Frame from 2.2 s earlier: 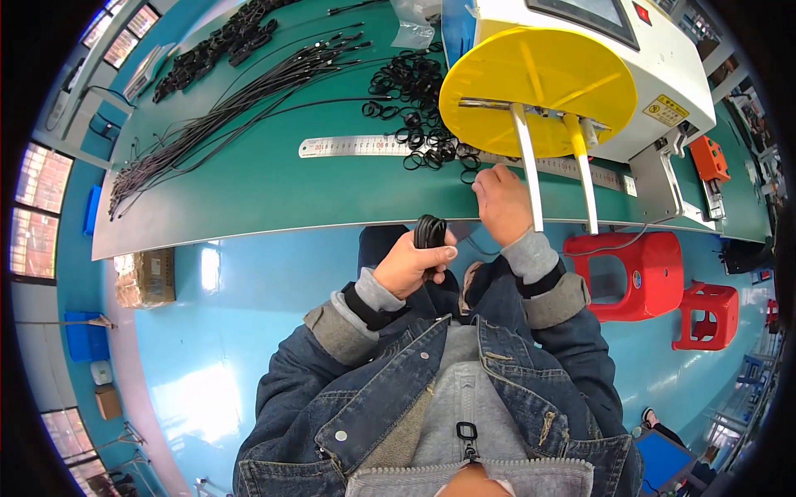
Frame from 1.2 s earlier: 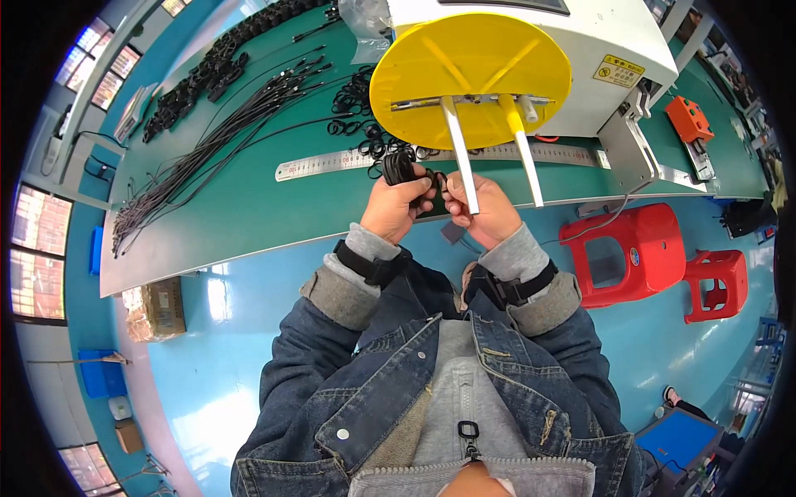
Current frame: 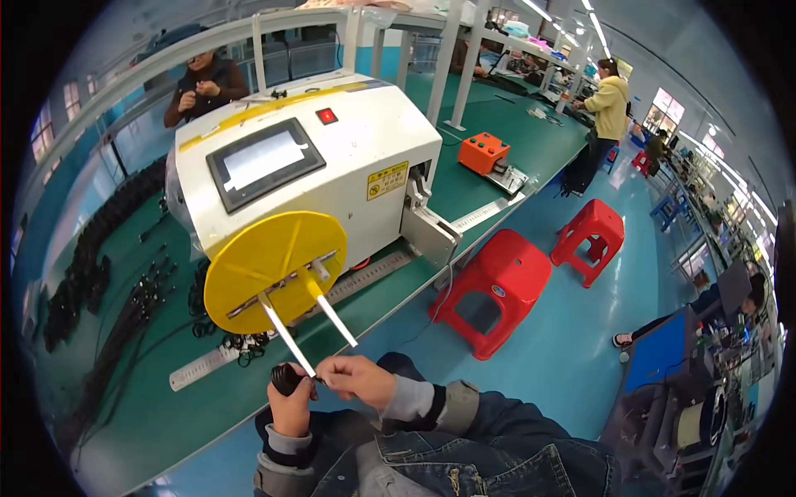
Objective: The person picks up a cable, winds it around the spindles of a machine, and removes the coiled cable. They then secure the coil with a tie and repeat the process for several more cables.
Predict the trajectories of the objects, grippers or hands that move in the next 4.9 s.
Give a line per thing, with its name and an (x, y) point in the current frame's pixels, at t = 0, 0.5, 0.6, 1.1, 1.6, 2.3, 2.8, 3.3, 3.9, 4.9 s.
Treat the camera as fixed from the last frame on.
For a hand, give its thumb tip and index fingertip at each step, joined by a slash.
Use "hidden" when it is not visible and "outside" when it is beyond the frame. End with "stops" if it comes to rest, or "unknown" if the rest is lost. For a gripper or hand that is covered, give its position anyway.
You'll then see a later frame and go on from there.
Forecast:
black cable: (286, 379) (319, 399) (334, 401) (361, 399) (337, 407) (325, 398) hidden hidden hidden hidden
small black elastic tie: (316, 379) (338, 384) (350, 373) hidden hidden hidden hidden hidden hidden hidden
left hand: (309, 382)/(304, 376) (337, 403)/(329, 397) (352, 405)/(342, 400) (372, 407)/(363, 393) (335, 409)/(344, 385) (309, 408)/(344, 387) (349, 412)/(343, 411) (104, 333)/(101, 325) (96, 301)/(95, 302) (294, 473)/(297, 467)
right hand: (325, 377)/(325, 385) (352, 391)/(335, 379) (361, 386)/(343, 368) (371, 414)/(345, 375) (351, 402)/(339, 396) (335, 353)/(338, 371) (316, 418)/(330, 403) (366, 408)/(372, 410) (375, 408)/(379, 408) (421, 394)/(411, 398)

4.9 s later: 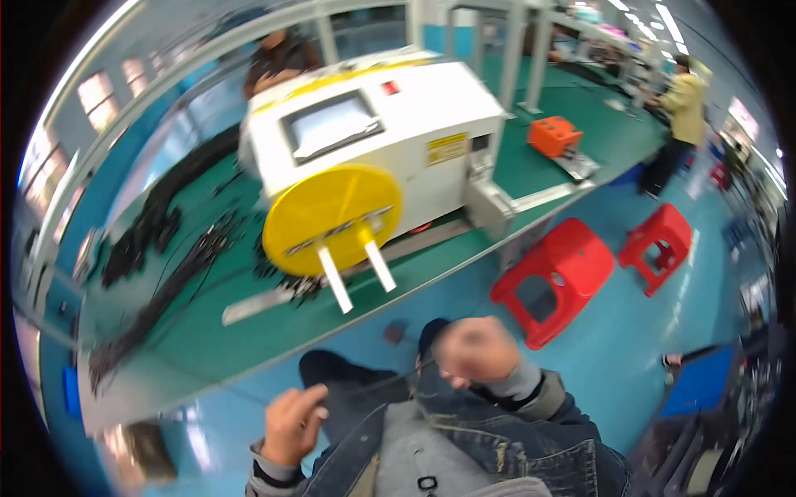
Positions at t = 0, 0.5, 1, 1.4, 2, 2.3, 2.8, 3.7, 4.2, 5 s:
black cable: (367, 386) (385, 346) (371, 326) (323, 262) (328, 250) (320, 252) (351, 255) (374, 251) (373, 252) (390, 347)
left hand: (316, 399)/(320, 393) (368, 350)/(374, 346) (359, 319)/(369, 326) (317, 263)/(323, 265) (321, 257)/(324, 256) (319, 264)/(320, 257) (326, 286)/(320, 271) (372, 275)/(360, 241) (372, 271)/(353, 243) (394, 361)/(382, 350)
right hand: (453, 351)/(443, 352) (468, 308)/(487, 300) (459, 275)/(461, 260) (405, 250)/(404, 237) (404, 233)/(407, 231) (430, 285)/(433, 285) (424, 320)/(426, 319) (393, 277)/(403, 251) (372, 285)/(382, 232) (393, 343)/(397, 328)

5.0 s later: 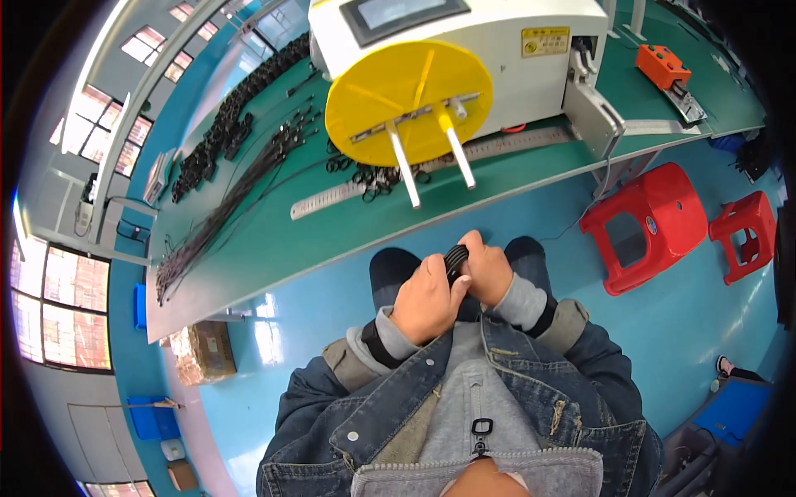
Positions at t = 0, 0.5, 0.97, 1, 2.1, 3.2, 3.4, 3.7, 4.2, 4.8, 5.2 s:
black cable: (455, 261) (445, 282) (452, 278) (450, 275) (390, 222) (455, 266) (454, 273) (424, 265) (190, 183) hidden hidden
black cable: hidden hidden hidden hidden hidden hidden hidden hidden hidden (261, 159) (216, 188)
left hand: (457, 278)/(445, 263) (452, 249)/(465, 278) (459, 295)/(449, 307) (456, 293)/(447, 303) (393, 225)/(398, 225) (450, 261)/(440, 217) (443, 263)/(438, 228) (432, 268)/(427, 248) (216, 181)/(222, 182) (277, 149)/(276, 157) (207, 198)/(215, 194)
right hand: (460, 256)/(466, 240) (448, 260)/(453, 248) (450, 280)/(444, 272) (449, 278)/(442, 269) (397, 214)/(396, 221) (458, 277)/(455, 247) (457, 272)/(458, 265) (429, 271)/(428, 259) (469, 271)/(467, 272) (479, 269)/(478, 271) (472, 265)/(469, 248)

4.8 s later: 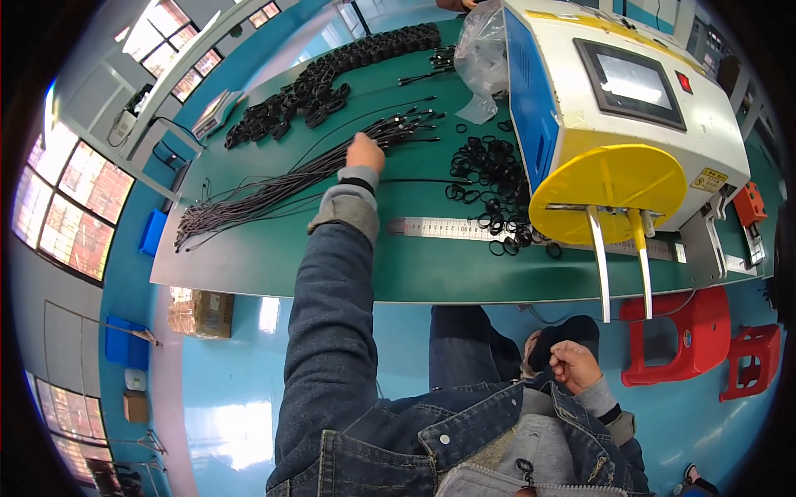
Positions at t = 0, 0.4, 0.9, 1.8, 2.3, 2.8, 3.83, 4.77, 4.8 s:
black cable: (354, 144) (331, 172) (524, 324) (577, 230) (603, 248) (636, 260) (622, 263) (557, 343) (553, 343)
left hand: (377, 140)/(371, 147) (315, 181)/(325, 179) (525, 323)/(529, 312) (569, 243)/(571, 226) (562, 274)/(567, 252) (618, 278)/(639, 252) (616, 280)/(615, 254) (567, 336)/(561, 325) (563, 333)/(560, 327)
right hand: (557, 349)/(555, 350) (580, 361)/(583, 344) (645, 314)/(659, 301) (635, 293)/(639, 290) (613, 321)/(613, 320) (628, 300)/(633, 297) (599, 284)/(647, 244) (567, 328)/(575, 319) (565, 329)/(572, 320)

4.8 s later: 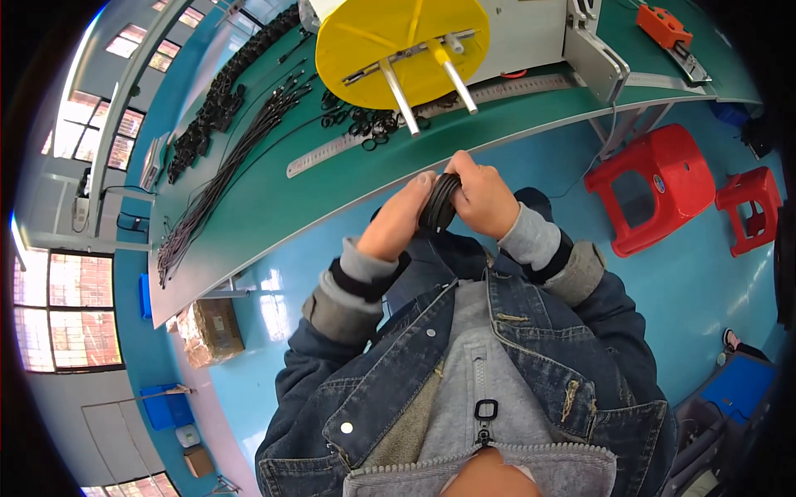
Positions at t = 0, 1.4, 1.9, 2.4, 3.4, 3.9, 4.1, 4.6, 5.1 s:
black cable: (439, 203) (360, 220) (363, 169) (447, 191) (460, 212) (362, 199) (338, 201) (363, 220) (338, 212)
small black elastic tie: hidden (366, 132) (395, 170) (486, 186) hidden hidden hidden hidden hidden
left hand: (432, 185)/(440, 186) (382, 219)/(383, 218) (389, 171)/(386, 167) (471, 209)/(464, 196) (450, 206)/(435, 169) (375, 200)/(383, 181) (326, 199)/(351, 174) (342, 193)/(386, 198) (351, 205)/(352, 209)
right hand: (450, 187)/(451, 175) (371, 154)/(373, 144) (398, 165)/(398, 172) (485, 203)/(480, 189) (466, 216)/(459, 193) (389, 194)/(391, 194) (404, 201)/(401, 203) (386, 210)/(352, 175) (447, 204)/(427, 188)

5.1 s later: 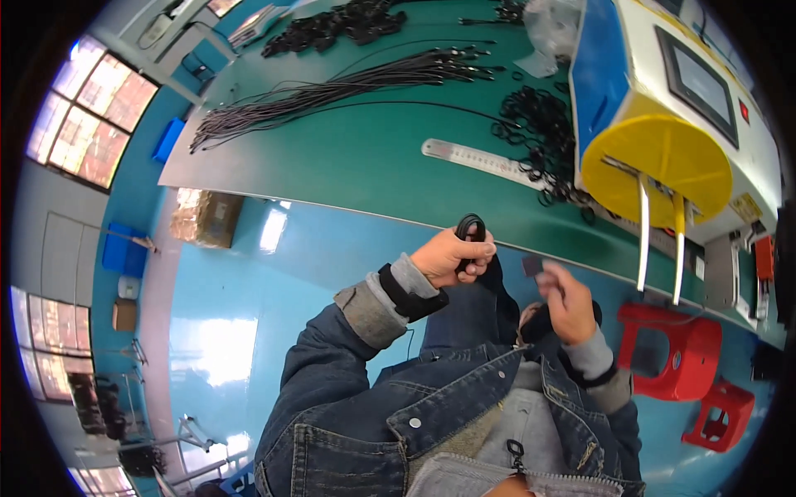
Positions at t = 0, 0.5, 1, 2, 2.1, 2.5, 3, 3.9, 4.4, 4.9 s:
black cable: hidden hidden (382, 58) (626, 187) (626, 185) (621, 186) (636, 216) (663, 232) (650, 232) (657, 244)
left hand: (490, 244)/(485, 246) (391, 70)/(392, 65) (391, 62)/(395, 62) (627, 192)/(627, 185) (625, 191)/(625, 183) (610, 190)/(612, 177) (607, 223)/(616, 205) (653, 267)/(673, 248) (636, 256)/(648, 189) (651, 263)/(654, 235)
right hand: (555, 292)/(549, 266) (558, 333)/(554, 325) (566, 326)/(567, 312) (660, 216)/(667, 223) (659, 211)/(666, 221) (653, 282)/(656, 283) (626, 305)/(626, 304) (645, 268)/(661, 262) (634, 251)/(683, 205) (640, 249)/(673, 231)

